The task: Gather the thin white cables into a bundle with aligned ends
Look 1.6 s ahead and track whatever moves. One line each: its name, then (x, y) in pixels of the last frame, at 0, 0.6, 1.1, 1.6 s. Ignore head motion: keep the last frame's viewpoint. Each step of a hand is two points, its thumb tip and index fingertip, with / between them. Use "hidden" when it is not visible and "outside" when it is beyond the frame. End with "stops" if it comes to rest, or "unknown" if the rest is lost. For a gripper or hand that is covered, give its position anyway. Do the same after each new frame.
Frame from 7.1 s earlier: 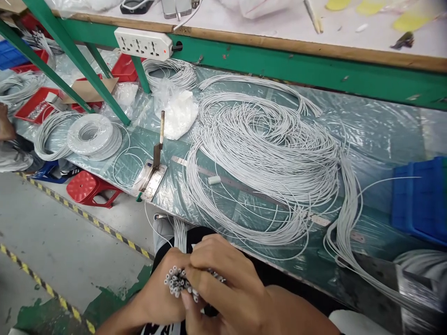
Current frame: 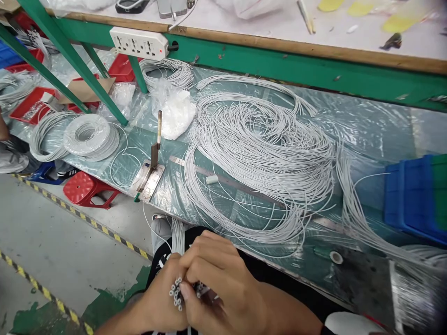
left hand: (201, 295)/(216, 293) (199, 297)/(197, 286) (201, 299)/(189, 287) (199, 294)/(190, 283)
right hand: (185, 282)/(197, 295) (177, 294)/(198, 297) (181, 298)/(196, 290) (178, 296)/(196, 290)

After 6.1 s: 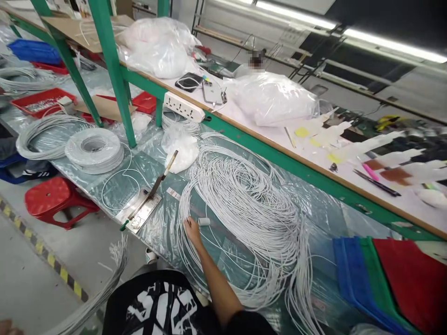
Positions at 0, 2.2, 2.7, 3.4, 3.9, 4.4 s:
bundle of thin white cables: hidden (125, 257) (118, 247) (111, 250) (138, 227) (131, 242)
right hand: (180, 214)/(185, 224) (136, 277)/(130, 256) (132, 271)/(129, 274) (168, 226)/(173, 231) (162, 247)/(161, 247) (158, 264)/(156, 265)

